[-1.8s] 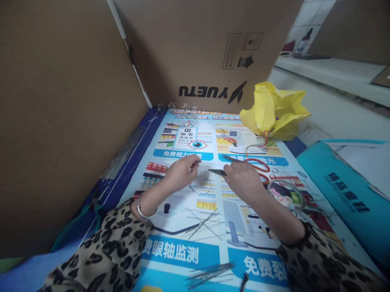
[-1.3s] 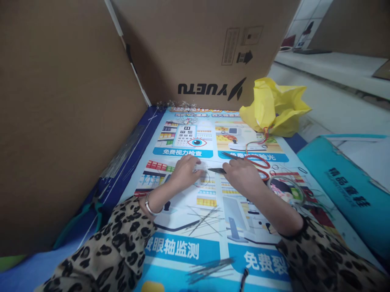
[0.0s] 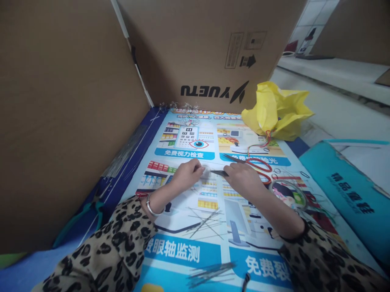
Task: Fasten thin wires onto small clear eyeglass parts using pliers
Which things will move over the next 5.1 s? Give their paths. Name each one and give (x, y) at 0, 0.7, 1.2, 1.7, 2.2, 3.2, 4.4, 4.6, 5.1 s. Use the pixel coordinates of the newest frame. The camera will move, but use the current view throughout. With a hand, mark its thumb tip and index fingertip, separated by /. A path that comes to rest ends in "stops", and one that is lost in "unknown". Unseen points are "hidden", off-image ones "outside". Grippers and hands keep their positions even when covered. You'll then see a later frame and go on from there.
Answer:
needle-nose pliers with yellow grips: (223, 174) (224, 172) (230, 167) (223, 173) (221, 173) (221, 175) stops
left hand: (203, 168)/(200, 172) (206, 172)/(207, 176) (206, 169)/(204, 175) (207, 170)/(205, 176) (207, 171)/(204, 177) (208, 173)/(206, 179) stops

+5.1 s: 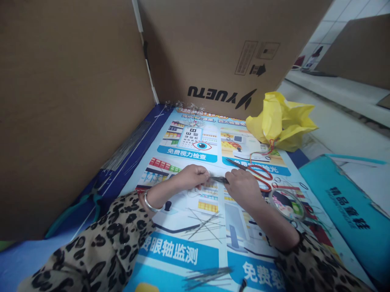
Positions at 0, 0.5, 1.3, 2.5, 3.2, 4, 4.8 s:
needle-nose pliers with yellow grips: (224, 180) (222, 185) (223, 184) (230, 181) (235, 176) (232, 174) (228, 177)
thin wire eyeglass frame: (208, 180) (205, 176) (206, 177) (210, 178) (214, 180) (214, 178) (215, 183)
left hand: (210, 177)/(207, 182) (203, 166)/(204, 169) (205, 167)/(205, 170) (207, 169)/(206, 172) (212, 178)/(211, 183) (209, 175)/(210, 178) (218, 185)/(213, 182)
right hand: (227, 180)/(228, 181) (212, 185)/(221, 186) (212, 186)/(221, 185) (218, 182)/(225, 184) (221, 177)/(227, 180) (222, 177)/(224, 179) (218, 183)/(219, 182)

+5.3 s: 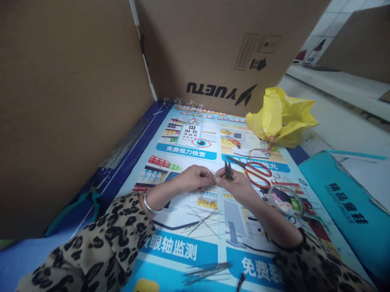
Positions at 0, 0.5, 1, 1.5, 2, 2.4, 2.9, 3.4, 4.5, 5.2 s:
needle-nose pliers with yellow grips: (229, 174) (230, 172) (228, 174) (226, 176) (221, 174) stops
thin wire eyeglass frame: (214, 182) (214, 182) (211, 182) (210, 178) (206, 177) stops
left hand: (217, 181)/(210, 185) (215, 181)/(211, 184) (211, 182)/(209, 186) (210, 175)/(208, 180) (207, 173)/(207, 175) stops
right hand: (216, 179)/(217, 180) (216, 178)/(217, 179) (213, 177)/(215, 177) (219, 175)/(217, 175) (227, 175)/(228, 174) (227, 175)/(227, 175) stops

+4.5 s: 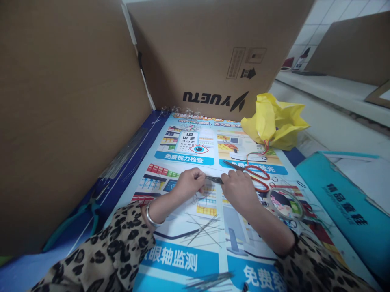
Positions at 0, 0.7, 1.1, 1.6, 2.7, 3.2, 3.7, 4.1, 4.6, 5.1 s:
needle-nose pliers with yellow grips: (219, 180) (219, 180) (218, 182) (218, 183) (218, 185) (219, 183) (218, 187) stops
thin wire eyeglass frame: (204, 183) (204, 184) (199, 186) (198, 187) (196, 193) (197, 191) (196, 196) (193, 200) stops
left hand: (205, 178)/(204, 181) (204, 179)/(204, 181) (206, 179)/(204, 182) (205, 180)/(204, 183) (206, 185)/(204, 186) (207, 181)/(205, 182) (206, 187)/(205, 188) (205, 194)/(205, 195) stops
right hand: (225, 182)/(225, 181) (225, 183)/(225, 182) (225, 183)/(225, 182) (225, 185)/(224, 185) (221, 185)/(223, 185) (220, 184)/(223, 187) (220, 187)/(222, 189) stops

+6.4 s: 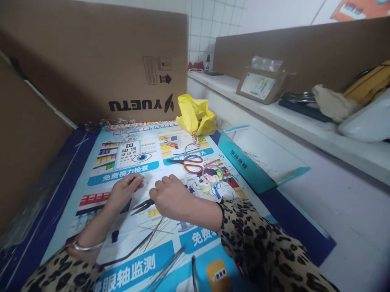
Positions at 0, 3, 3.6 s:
needle-nose pliers with yellow grips: (148, 204) hidden (221, 155)

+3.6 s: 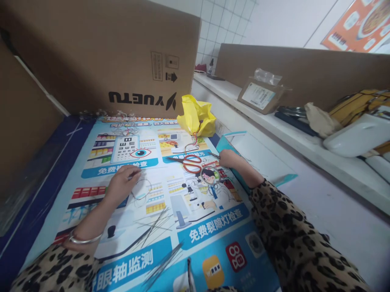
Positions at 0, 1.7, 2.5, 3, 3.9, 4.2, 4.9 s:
needle-nose pliers with yellow grips: (219, 157) (218, 161) (199, 156) (161, 167) (154, 186) (155, 184) (155, 181)
thin wire eyeglass frame: (141, 188) (142, 188) (139, 189) (148, 182) (140, 180) (142, 179) (143, 180)
left hand: (140, 174)/(141, 172) (140, 174)/(141, 172) (138, 169)/(140, 168) (148, 174)/(154, 173) (135, 171)/(134, 173) (138, 172)/(137, 173) (142, 172)/(138, 175)
right hand: (221, 162)/(222, 161) (217, 165)/(218, 161) (199, 162)/(199, 163) (158, 180)/(158, 179) (149, 182)/(156, 194) (150, 182)/(157, 194) (152, 182)/(160, 192)

